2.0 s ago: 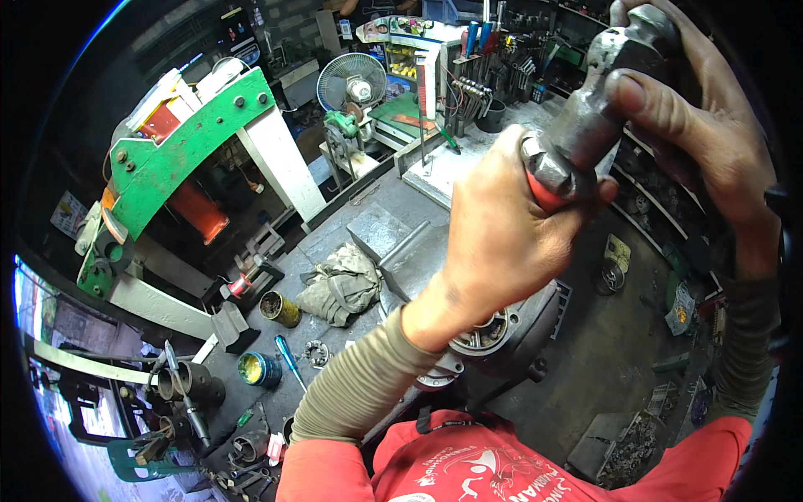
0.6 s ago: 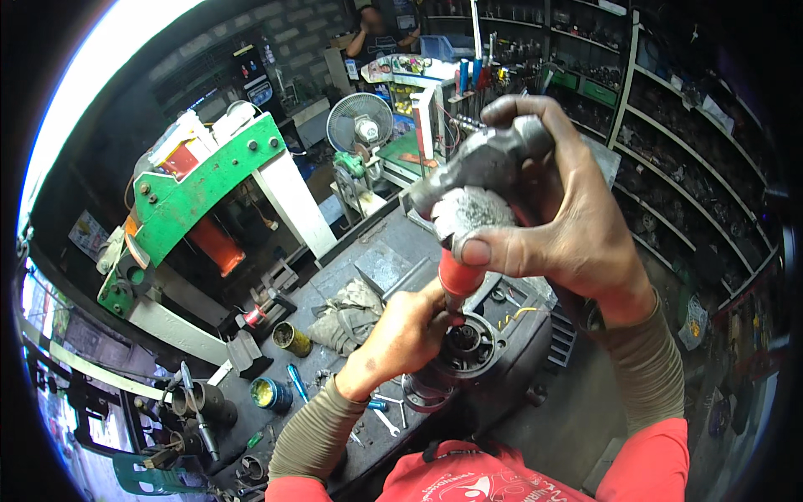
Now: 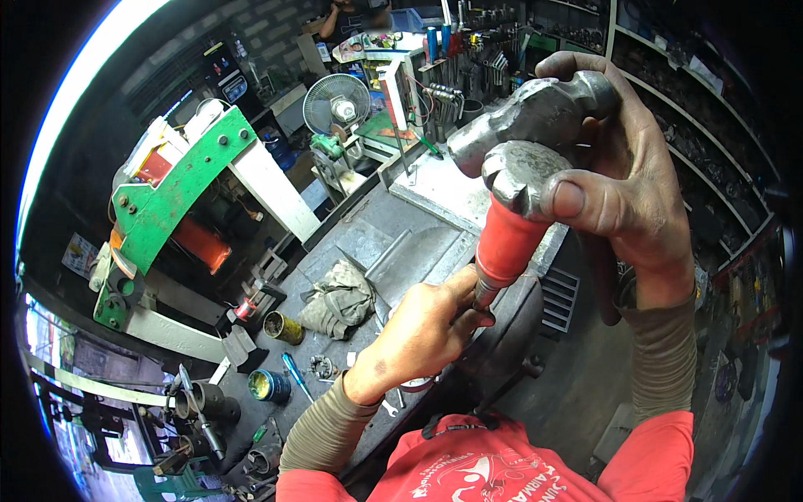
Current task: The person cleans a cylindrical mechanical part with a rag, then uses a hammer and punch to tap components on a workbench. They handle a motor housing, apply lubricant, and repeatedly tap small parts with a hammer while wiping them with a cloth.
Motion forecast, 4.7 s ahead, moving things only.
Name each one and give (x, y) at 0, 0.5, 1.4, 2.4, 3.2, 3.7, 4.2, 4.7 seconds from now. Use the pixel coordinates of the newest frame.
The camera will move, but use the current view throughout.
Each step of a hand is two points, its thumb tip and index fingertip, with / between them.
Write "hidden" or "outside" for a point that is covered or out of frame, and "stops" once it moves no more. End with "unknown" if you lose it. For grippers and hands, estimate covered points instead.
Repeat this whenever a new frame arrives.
ball-peen hammer: (540, 115) (536, 123) (616, 37) (599, 75) (570, 62) (572, 65) (575, 67) (573, 72)
red-handled impact driver (punch): (509, 236) (529, 233) (546, 201) (546, 195) (537, 189) (549, 195) (535, 193) (536, 197)
left hand: (480, 319)/(484, 303) (478, 320)/(483, 296) (569, 242)/(564, 214) (591, 221)/(550, 194) (576, 227)/(532, 188) (562, 229)/(561, 198) (569, 226)/(534, 194) (557, 235)/(555, 209)
right hand: (559, 204)/(537, 67) (580, 198)/(522, 63) outside/(627, 4) (611, 29)/(597, 33) (585, 22)/(578, 21) (550, 28)/(551, 25) (578, 30)/(573, 19) (558, 54)/(556, 41)

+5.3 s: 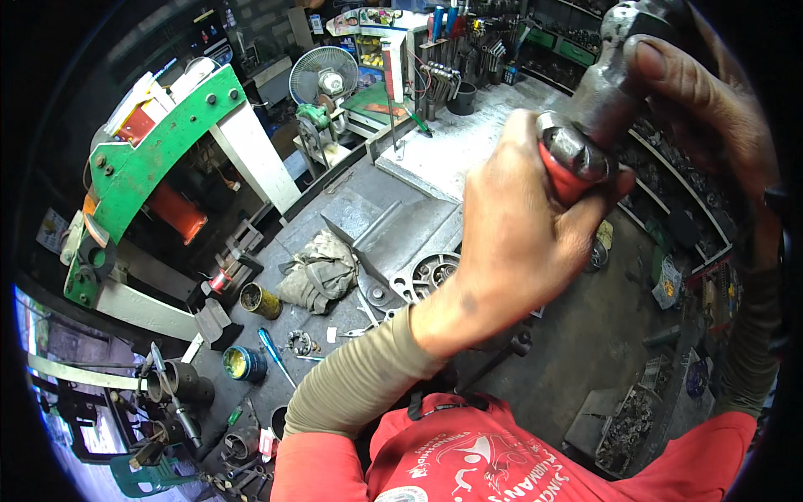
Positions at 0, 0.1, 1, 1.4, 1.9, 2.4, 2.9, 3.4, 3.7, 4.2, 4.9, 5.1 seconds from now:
ball-peen hammer: (624, 69) (625, 74) (627, 67) (628, 64) (628, 62) (659, 103) (681, 141) (437, 401) (341, 349) (350, 334) stops
red-handled impact driver (punch): (572, 163) (572, 163) (571, 163) (571, 160) (570, 159) (575, 160) (539, 174) (398, 112) (283, 303) (330, 320) (320, 322) (320, 322)
metal motor housing: (429, 279) (429, 279) (429, 279) (429, 279) (429, 279) (429, 279) (429, 279) (429, 279) (429, 279) (429, 279) (429, 279) (455, 286)
bench vise handle: (493, 361) (493, 361) (493, 361) (493, 361) (493, 361) (493, 361) (493, 361) (493, 361) (493, 361) (493, 361) (457, 381) (459, 388)
left hand: (608, 186)/(563, 151) (597, 200)/(574, 175) (592, 191)/(573, 157) (585, 195)/(586, 169) (611, 192)/(561, 151) (588, 201)/(590, 169) (571, 230)/(551, 203) (442, 236)/(427, 230) (315, 328)/(321, 342) (362, 328)/(355, 338) (445, 365)/(379, 290) (447, 327)/(381, 270)
right hand: (627, 32)/(595, 35) (622, 26)/(592, 28) (630, 30)/(619, 4) (622, 38)/(606, 6) (634, 51)/(631, 19) (622, 35)/(605, 18) (685, 126)/(689, 93) (454, 420)/(457, 366) (363, 361)/(354, 315) (409, 396)/(407, 372) (451, 386)/(453, 380) (516, 296)/(526, 289)

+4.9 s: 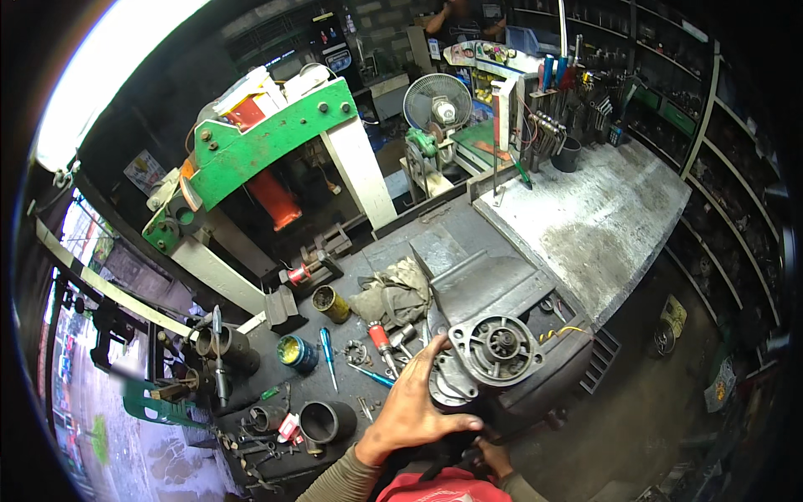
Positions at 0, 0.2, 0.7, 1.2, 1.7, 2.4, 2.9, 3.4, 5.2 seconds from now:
metal motor housing: (483, 358) (491, 352) (493, 351) (357, 427) (299, 433) (306, 420) (306, 420) (306, 420) (300, 415)
grey-green rag: (391, 294) (391, 294) (391, 294) (391, 294) (391, 294) (384, 295) (381, 251) (405, 292) (389, 369)
bench vise handle: (487, 433) (484, 441) (473, 470) hidden hidden hidden hidden hidden hidden
left hand: (475, 417)/(440, 332) (491, 384)/(447, 315) (486, 378)/(455, 312) (334, 429)/(340, 416) (342, 450)/(357, 442) (350, 470)/(337, 458) (353, 317)/(366, 307) (390, 282)/(402, 268) (302, 410)/(295, 392)
right hand: (481, 435)/(485, 430) (571, 368)/(584, 363) (487, 489)/(477, 482) (362, 455)/(408, 392) (311, 428)/(271, 391) (376, 311)/(381, 281) (392, 211)/(388, 229) (411, 304)/(408, 276) (367, 436)/(347, 417)

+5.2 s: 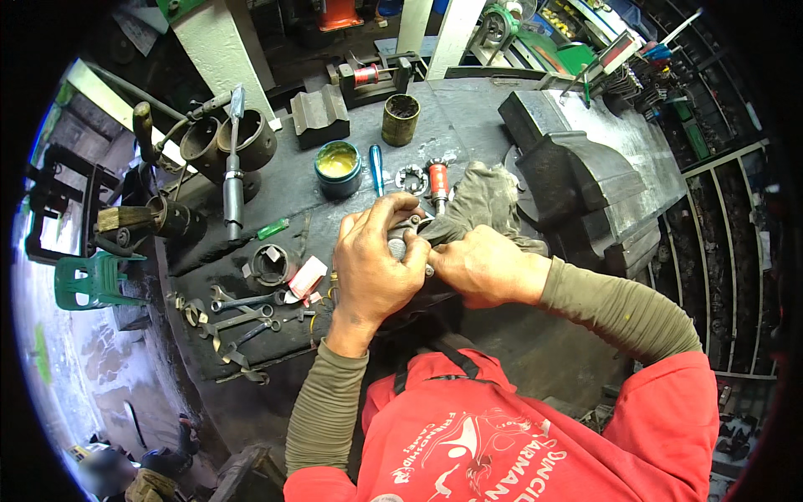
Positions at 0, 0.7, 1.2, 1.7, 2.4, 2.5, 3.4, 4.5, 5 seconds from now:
grey-green rag: (483, 207) (505, 209) (503, 203) (510, 206) (567, 204) (544, 218) (593, 181) (716, 224) (645, 209)
cylindrical motor armature: (345, 294) (345, 294) (345, 294) (345, 294) (345, 294) (341, 274) hidden (696, 201) (659, 180)
left hand: (411, 238)/(412, 206) (399, 243)/(400, 219) (396, 244)/(396, 219) (393, 238)/(390, 209) (358, 316)/(339, 306) (355, 305)/(334, 290) (496, 424)/(469, 380) (637, 149)/(644, 157) (588, 207)/(577, 193)
right hand: (465, 286)/(435, 259) (455, 291)/(417, 236) (488, 261)/(468, 247) (452, 285)/(420, 257) (582, 192)/(571, 166) (535, 191)/(522, 170) (464, 183)/(447, 177) (746, 151)/(733, 123) (644, 135)/(637, 118)

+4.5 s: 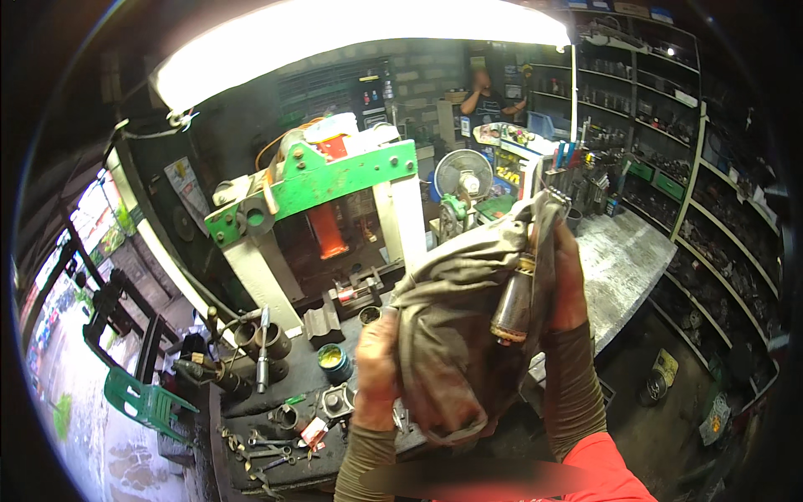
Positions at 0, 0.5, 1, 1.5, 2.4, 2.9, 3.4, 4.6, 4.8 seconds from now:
grey-green rag: (464, 320) (473, 336) (462, 387) (477, 388) (450, 407) (431, 420) (434, 435) (434, 422) (428, 417)
cylindrical motor armature: (514, 301) (515, 298) (516, 296) (522, 306) hidden hidden hidden (458, 399) (442, 391)
left hand: (393, 314)/(415, 311) (456, 351)/(460, 344) (423, 411)/(436, 386) (439, 425)/(451, 406) (452, 430)/(443, 402) (414, 437)/(423, 416) (432, 433)/(427, 415) (398, 443)/(427, 420) (429, 443)/(422, 414)
right hand: (551, 209)/(522, 204) (476, 279)/(465, 270) (498, 267)/(491, 261) (520, 281)/(513, 276) (455, 347)/(443, 342) (435, 363)/(424, 358) (426, 397)/(418, 393) (483, 347)/(444, 349) (445, 369)/(430, 355)

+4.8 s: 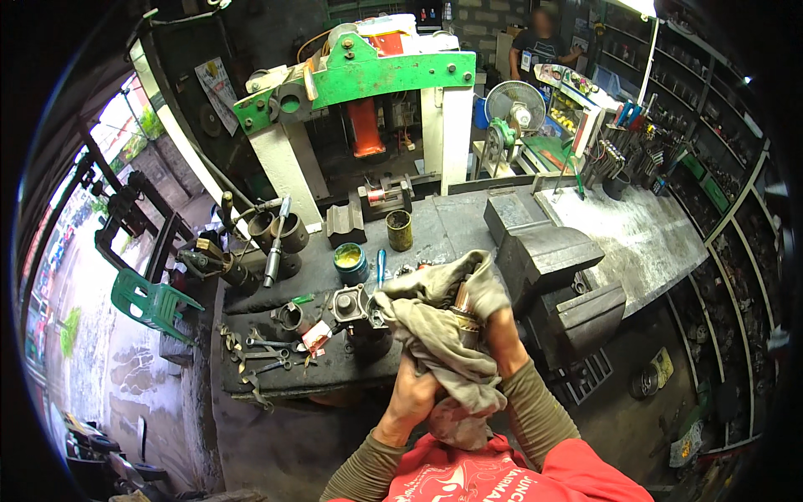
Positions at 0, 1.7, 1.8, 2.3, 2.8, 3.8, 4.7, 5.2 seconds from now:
grey-green rag: (445, 339) (452, 327) (458, 331) (460, 317) (465, 334) (437, 335) (452, 314) (447, 311)
cylindrical motor armature: (465, 314) hidden (446, 277) (427, 260) (470, 270) (491, 265) hidden hidden
left hand: (440, 369)/(439, 335) (439, 322)/(440, 301) (447, 309)/(435, 296) (446, 301)/(438, 286) (438, 294)/(437, 279) (369, 335)/(396, 310) (442, 306)/(434, 287) (437, 305)/(426, 280)
right hand: (474, 289)/(461, 270) (461, 286)/(444, 275) (463, 304)/(456, 281) (448, 328)/(454, 288) (483, 315)/(476, 299) (508, 294)/(489, 287) (440, 312)/(430, 290) (451, 324)/(449, 298)

